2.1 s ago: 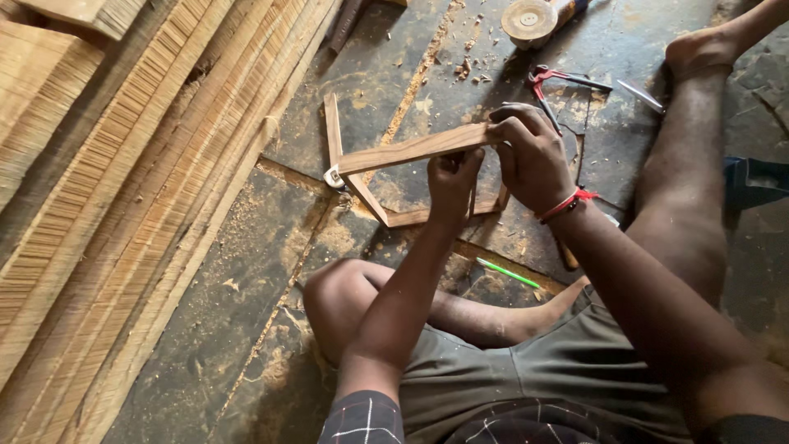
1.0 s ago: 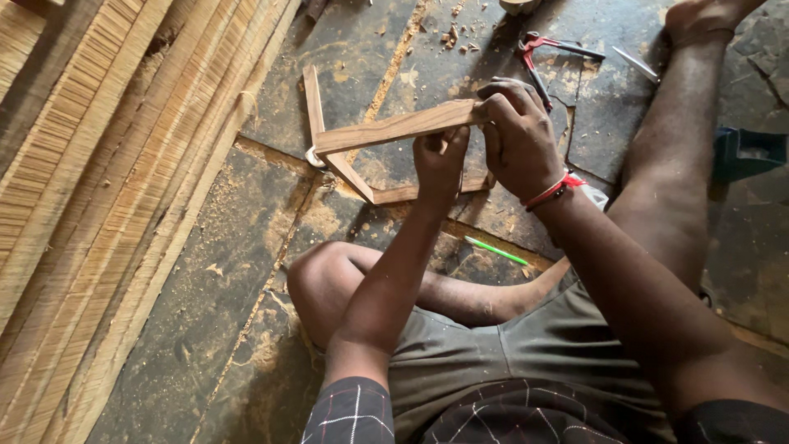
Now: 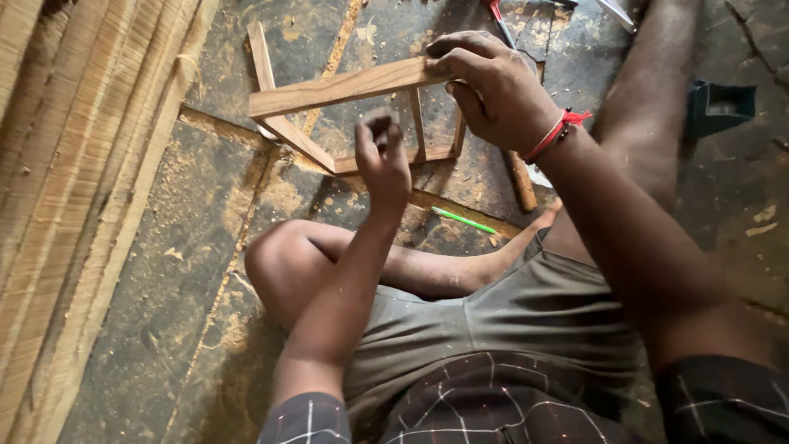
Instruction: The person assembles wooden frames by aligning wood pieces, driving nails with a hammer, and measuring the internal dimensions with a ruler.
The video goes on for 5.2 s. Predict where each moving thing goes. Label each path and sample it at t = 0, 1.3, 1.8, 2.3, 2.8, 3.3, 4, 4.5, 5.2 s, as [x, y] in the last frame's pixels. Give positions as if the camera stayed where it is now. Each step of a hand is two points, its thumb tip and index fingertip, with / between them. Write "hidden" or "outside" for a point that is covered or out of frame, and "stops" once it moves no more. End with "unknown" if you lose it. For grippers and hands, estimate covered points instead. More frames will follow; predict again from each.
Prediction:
wooden-handled hammer: [519, 170] [519, 170] [519, 170] [504, 126] [517, 109] [566, 80] [485, 119] [486, 131] [513, 134]
left hand: [397, 127]/[393, 120] [405, 89]/[402, 78] [403, 73]/[404, 70] [406, 75]/[407, 71] [408, 74]/[410, 71] [409, 82]/[390, 40] [406, 81]/[384, 44] [407, 82]/[382, 37] [373, 85]/[373, 56]
right hand: [457, 85]/[434, 70] [456, 92]/[427, 74] [464, 100]/[441, 62] [514, 191]/[526, 161] [536, 150]/[541, 143] [631, 176]/[650, 114] [594, 194]/[587, 137] [590, 203]/[573, 147] [588, 204]/[587, 154]

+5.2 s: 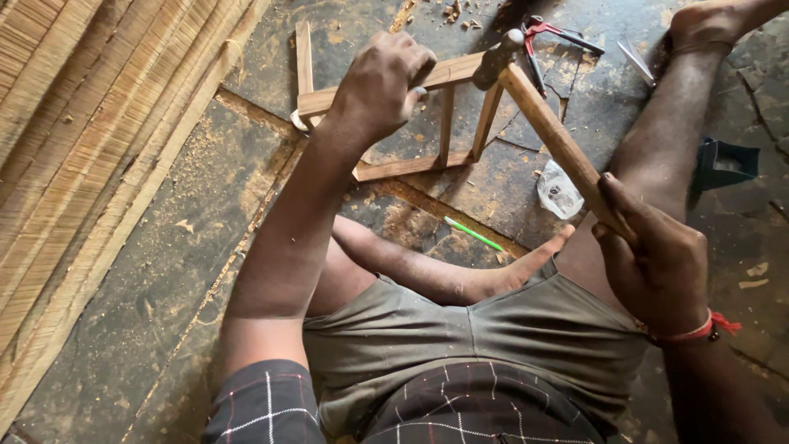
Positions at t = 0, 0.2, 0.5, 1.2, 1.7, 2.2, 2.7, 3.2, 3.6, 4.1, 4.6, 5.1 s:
wooden frame with divider: [407, 117] [413, 117] [410, 109] [400, 113] [402, 112] [399, 108] [395, 104] stops
wooden-handled hammer: [555, 136] [565, 121] [557, 109] [534, 121] [536, 114] [537, 113] [508, 106] [515, 91] [505, 110] [500, 104] [519, 97] [492, 114]
left hand: [415, 91]/[420, 65] [418, 85]/[421, 72] [425, 90]/[425, 57] [436, 94]/[426, 59] [430, 97]/[424, 73] [438, 89]/[424, 66] [436, 87]/[423, 64] [435, 90]/[424, 58] [424, 81]/[422, 61] [437, 83]/[419, 57] [434, 80]/[420, 56] [418, 79]/[416, 61]
right hand: [603, 224]/[609, 176] [607, 215]/[616, 166] [604, 198]/[613, 158] [570, 198]/[580, 152] [571, 196]/[580, 151] [576, 194]/[584, 150] [576, 195]/[570, 149] [575, 188]/[571, 145] [564, 199]/[556, 158] [560, 197]/[556, 153] [562, 190]/[560, 155] [554, 199]/[546, 155]

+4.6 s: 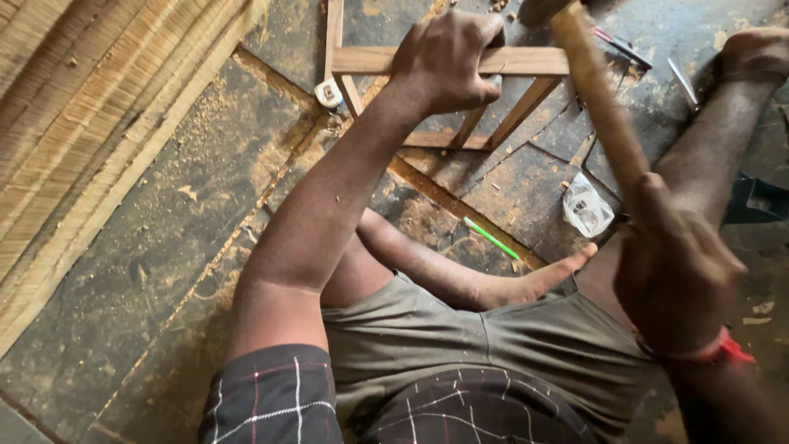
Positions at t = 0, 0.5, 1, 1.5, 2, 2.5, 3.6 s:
wooden-handled hammer: [607, 109] [568, 122] [635, 99] [572, 128] [600, 108] [645, 88] [643, 98]
left hand: [493, 76]/[484, 47] [476, 72]/[479, 52] [459, 68]/[482, 3] [462, 18]/outside [456, 27]/outside [458, 26]/outside [484, 16]/[490, 13]
right hand: [631, 214]/[642, 179] [616, 222]/[620, 175] [653, 215]/[670, 173] [618, 216]/[610, 178] [636, 203]/[645, 159] [647, 205]/[662, 166] [632, 215]/[637, 167]

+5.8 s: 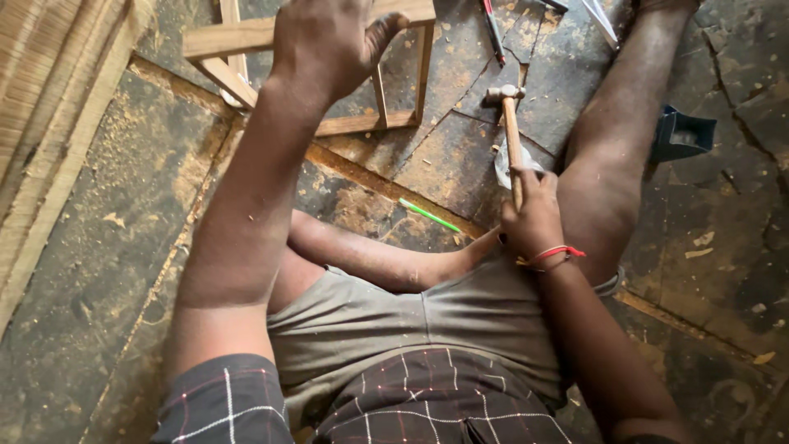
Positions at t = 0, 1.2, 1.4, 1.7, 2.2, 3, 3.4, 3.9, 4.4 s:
wooden frame with divider: [327, 72] [330, 86] [328, 86] [332, 84] [356, 96] [340, 112] [358, 182] [364, 185] [371, 187]
small metal nail: hidden hidden [469, 103] [439, 25] [397, 17] hidden hidden hidden hidden
left hand: [405, 19]/outside [366, 20]/[357, 27] [364, 20]/[361, 11] [371, 15]/outside [393, 27]/[384, 11] [370, 56]/[374, 44] [394, 222]/[399, 209] [391, 245]/[395, 224] [402, 240]/[406, 225]
right hand: [508, 196]/[516, 166] [473, 110]/[478, 105] [473, 99]/[469, 93] [444, 34]/[447, 27] [408, 25]/[403, 17] [439, 127]/[465, 66] [468, 210]/[454, 189] [464, 247]/[447, 232] [467, 253]/[452, 237]

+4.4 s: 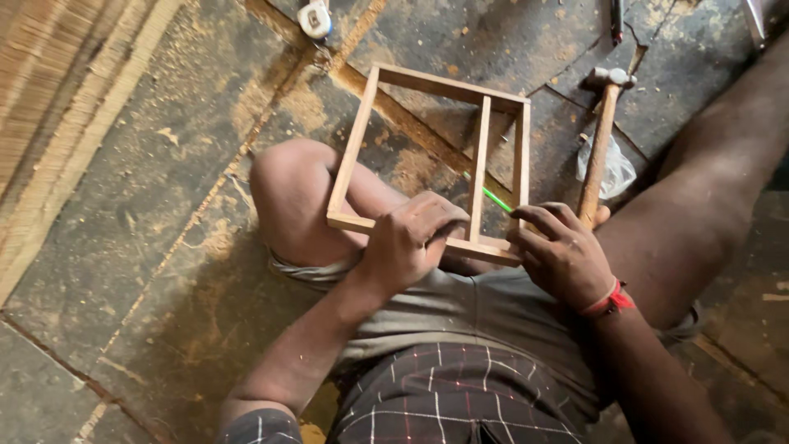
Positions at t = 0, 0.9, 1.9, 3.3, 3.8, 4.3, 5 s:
wooden frame with divider: [434, 163] [456, 155] [479, 37] [449, 101] stops
small white tape measure: [314, 20] [314, 20] [340, 37] [417, 35] [391, 28] stops
left hand: [458, 230]/[467, 216] outside [354, 43]/[346, 24] [418, 47]/[423, 23] [392, 34]/[388, 29] stops
right hand: [520, 252]/[508, 233] [533, 248]/[518, 228] outside [523, 40]/[518, 36] [518, 30]/[519, 22] [518, 27]/[517, 20] [518, 31]/[517, 27]

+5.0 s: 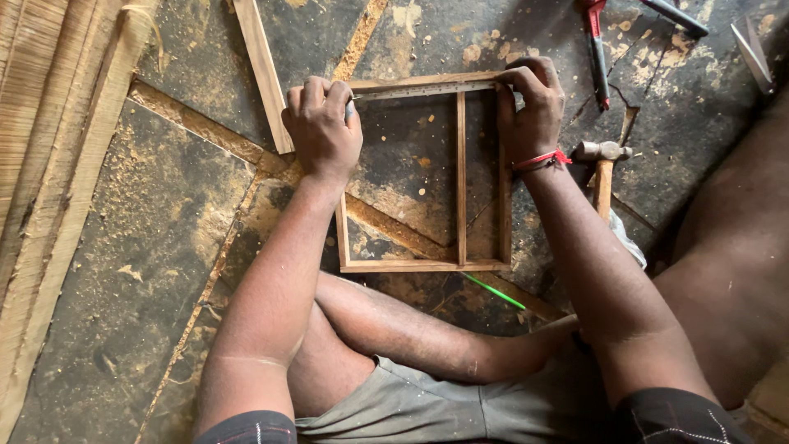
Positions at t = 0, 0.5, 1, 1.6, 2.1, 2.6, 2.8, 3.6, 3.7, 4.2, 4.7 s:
wooden frame with divider: [424, 174] [423, 174] [424, 175] [423, 176] [423, 175] [439, 199] [459, 224] [465, 365] [460, 361] [459, 350] [459, 348]
small white tape measure: [348, 107] [348, 108] [349, 107] [348, 109] [347, 108] [293, 120] [260, 167] [340, 431] [346, 443] [357, 441] [358, 442]
left hand: [347, 102]/[346, 97] [347, 102]/[346, 97] [347, 101]/[346, 96] [347, 104]/[346, 99] [346, 103]/[345, 100] [302, 116]/[298, 115] [270, 156]/[268, 159] [355, 423]/[350, 416] [357, 422]/[351, 416] [370, 430]/[367, 423] [371, 425]/[370, 421]
right hand: [504, 81]/[501, 78] [504, 83]/[502, 80] [503, 83]/[503, 81] [502, 85]/[502, 82] [503, 83]/[503, 82] [527, 109]/[527, 93] [601, 151]/[601, 140] outside outside [549, 443]/[549, 432] outside/[548, 438]

